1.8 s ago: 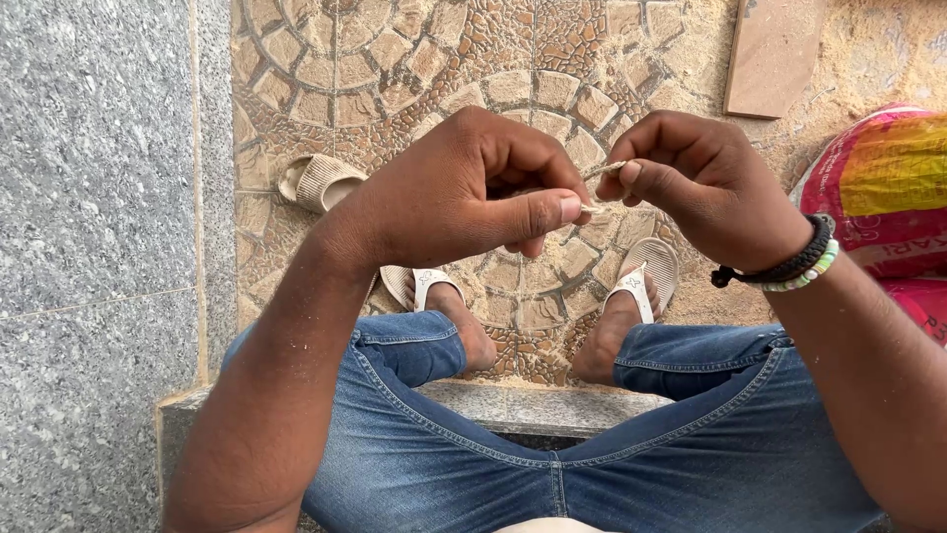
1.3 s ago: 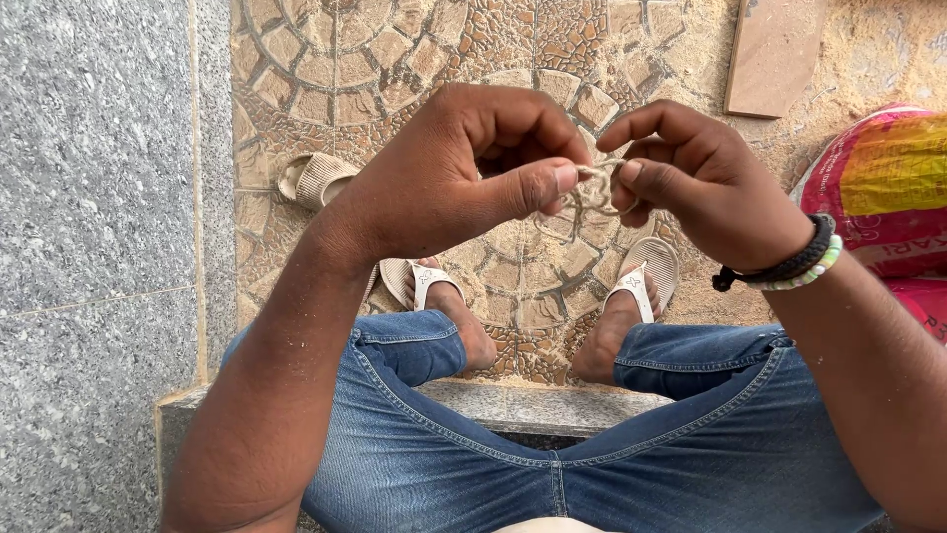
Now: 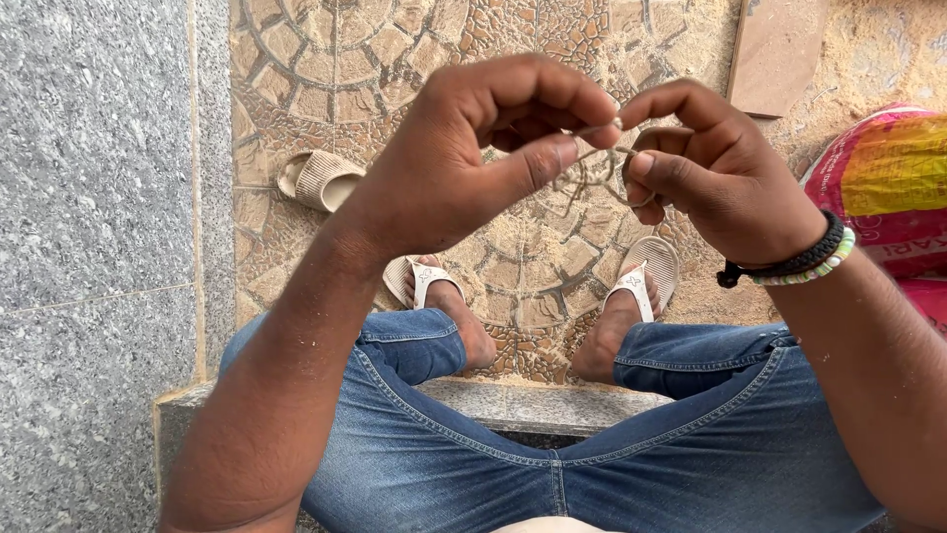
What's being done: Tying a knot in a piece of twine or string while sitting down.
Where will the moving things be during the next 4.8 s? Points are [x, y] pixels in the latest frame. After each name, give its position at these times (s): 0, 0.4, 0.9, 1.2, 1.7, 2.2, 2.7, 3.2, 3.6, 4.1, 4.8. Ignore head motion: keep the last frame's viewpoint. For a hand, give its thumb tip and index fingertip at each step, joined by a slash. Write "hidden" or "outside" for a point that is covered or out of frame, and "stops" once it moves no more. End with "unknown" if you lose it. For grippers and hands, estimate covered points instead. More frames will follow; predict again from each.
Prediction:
beige twine with a small dark metal end piece: [599, 166] [613, 155] [619, 153] [630, 151] [630, 129] [637, 145] [649, 122] [629, 163] [607, 146] [616, 142] [671, 152]
left hand: [575, 146]/[597, 110] [582, 159]/[611, 119] [591, 161]/[619, 123] [608, 176]/[619, 139] [630, 179]/[616, 182] [619, 155]/[628, 146] [625, 200]/[635, 166] [616, 178]/[609, 179] [606, 162]/[596, 167] [592, 174]/[602, 142] [574, 225]/[566, 224]
right hand: [644, 161]/[624, 126] [643, 160]/[618, 151] [661, 143]/[635, 119] [689, 118]/[655, 84] [679, 120]/[684, 49] [616, 176]/[624, 176] [676, 149]/[653, 158] [647, 179]/[645, 161] [591, 197]/[601, 187] [628, 153]/[620, 151] outside/[919, 125]

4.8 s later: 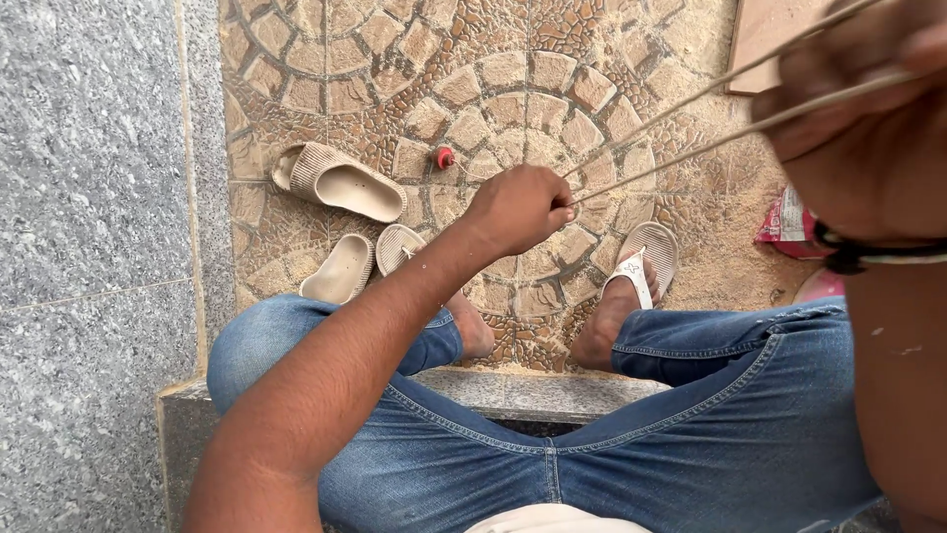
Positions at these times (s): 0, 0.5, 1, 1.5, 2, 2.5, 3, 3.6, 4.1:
beige twine with a small dark metal end piece: [666, 136] [627, 144] [583, 157] [570, 150] [564, 156] [497, 173] [539, 148] [470, 102] [476, 112]
left hand: [572, 216]/[563, 214] [600, 200]/[578, 210] [592, 152]/[577, 170] [593, 149]/[582, 161] [551, 144]/[553, 147] [481, 210]/[475, 173] [542, 206]/[573, 134] [461, 101]/outside [427, 157]/[421, 66]
right hand: outside/[916, 95] [668, 113]/[660, 54] [585, 181]/[599, 163] [573, 173]/[571, 170] [629, 134]/[606, 152] [719, 121]/[722, 111] [671, 173]/[671, 138] [544, 195]/[537, 155] [594, 123]/[592, 124]

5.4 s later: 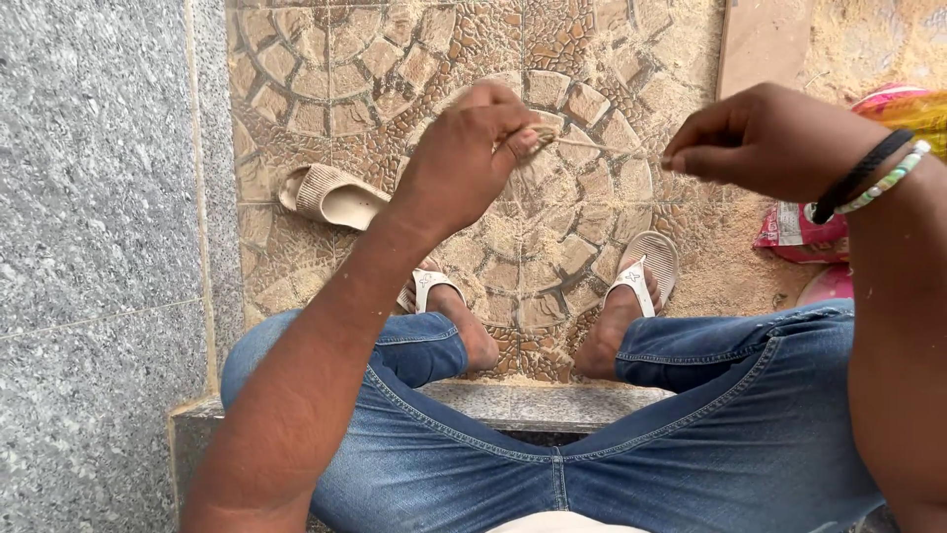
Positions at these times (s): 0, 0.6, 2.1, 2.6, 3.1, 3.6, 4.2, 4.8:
beige twine with a small dark metal end piece: [542, 133] [529, 117] [581, 148] [576, 135] [550, 123] [524, 130] [615, 141] [607, 157]
left hand: [538, 138]/[537, 129] [489, 72]/[495, 80] [568, 163]/[557, 156] [525, 173]/[514, 174] [467, 88]/[465, 97] [399, 94]/[393, 102] [543, 145]/[525, 107] [587, 162]/[577, 170]
right hand: [680, 160]/[674, 151] [662, 199]/[658, 189] [606, 131]/[594, 157] [629, 99]/[622, 107] [627, 133]/[621, 115] [653, 130]/[643, 101] [653, 128]/[636, 114] [628, 158]/[614, 137]

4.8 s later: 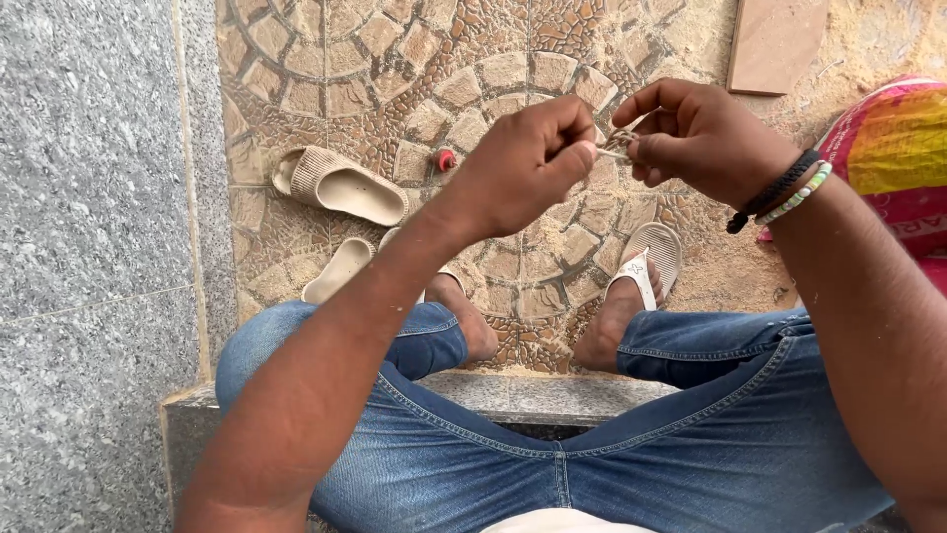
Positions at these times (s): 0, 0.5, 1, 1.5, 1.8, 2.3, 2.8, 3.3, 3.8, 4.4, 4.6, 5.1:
beige twine with a small dark metal end piece: [611, 145] [617, 153] [603, 145] [597, 141] [598, 157] [539, 160] [556, 177] [554, 213] [550, 211] [545, 217] [544, 213] [541, 198]
left hand: [591, 150]/[580, 158] [601, 166]/[590, 180] [591, 140]/[589, 160] [523, 95]/[530, 125] [539, 110]/[544, 140] [471, 72]/[480, 116] [563, 204]/[547, 151] [556, 197]/[521, 201] [587, 170]/[567, 190] [542, 199]/[525, 104] [556, 232]/[557, 167] [527, 201]/[507, 190]
right hand: [632, 146]/[618, 124] [641, 121]/[639, 85] [599, 173]/[626, 148] [638, 110]/[637, 114] [626, 111]/[604, 111] [580, 179]/[578, 190] [559, 176]/[555, 186] [544, 197]/[549, 213] [556, 206]/[571, 220] [542, 204]/[548, 208] [545, 207]/[549, 206] [535, 199]/[538, 204]

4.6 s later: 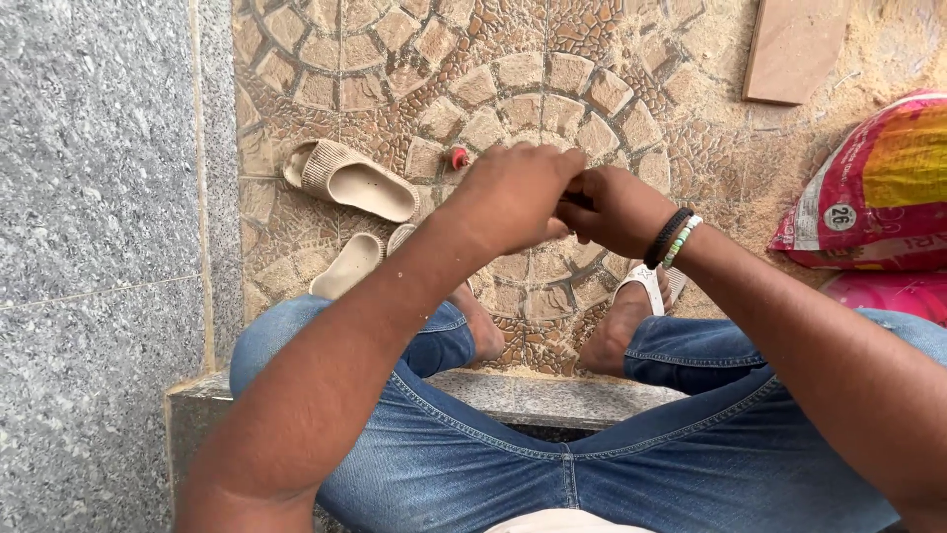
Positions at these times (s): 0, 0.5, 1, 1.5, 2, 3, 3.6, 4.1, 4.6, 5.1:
beige twine with a small dark metal end piece: [553, 215] [552, 200] [567, 187] [585, 187] [575, 182] [552, 171] [592, 169] [574, 93] [596, 125] [604, 104]
left hand: [565, 235]/[568, 170] [538, 202]/[517, 191] [558, 189]/[529, 198] [583, 175]/[549, 192] [618, 229]/[590, 238] [524, 160]/[494, 181] [607, 172]/[599, 190] [529, 138]/[512, 161] [559, 133]/[561, 150] [554, 162]/[524, 180]
right hand: [554, 209]/[558, 208] [546, 201]/[547, 206] [560, 184]/[551, 172] [578, 166]/[570, 170] [564, 197]/[549, 186] [835, 84]/[820, 83] [694, 111]/[703, 84] [756, 37]/[736, 44] unknown

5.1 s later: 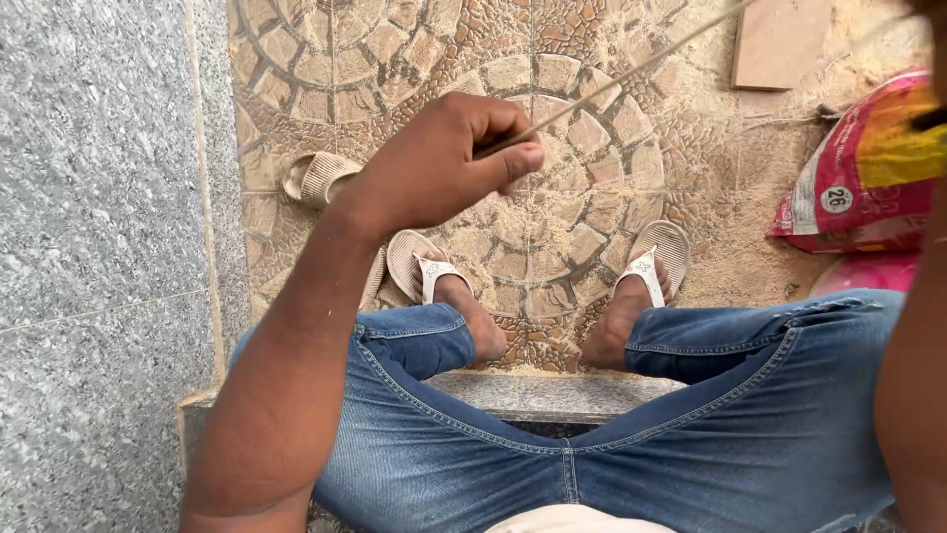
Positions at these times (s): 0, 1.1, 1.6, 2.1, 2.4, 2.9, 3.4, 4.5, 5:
beige twine with a small dark metal end piece: [592, 98] [602, 107] [574, 137] [591, 99] [597, 87] [571, 139] [563, 144] [569, 123] [550, 133]
left hand: [543, 158]/[516, 177] [551, 169]/[554, 152] [538, 152]/[542, 142] [539, 102]/[539, 102] [554, 125]/[558, 87] [590, 138]/[598, 88] [546, 81]/[507, 71] [560, 119]/[555, 110] [551, 112]/[559, 104]
right hand: [770, 25]/[768, 36] [750, 16]/[719, 54] [730, 35]/[722, 64] [714, 71]/[724, 69] [704, 70]/[706, 59] [573, 182]/[550, 148] [603, 132]/[591, 143] [610, 108]/[602, 90] [576, 148]/[571, 141]

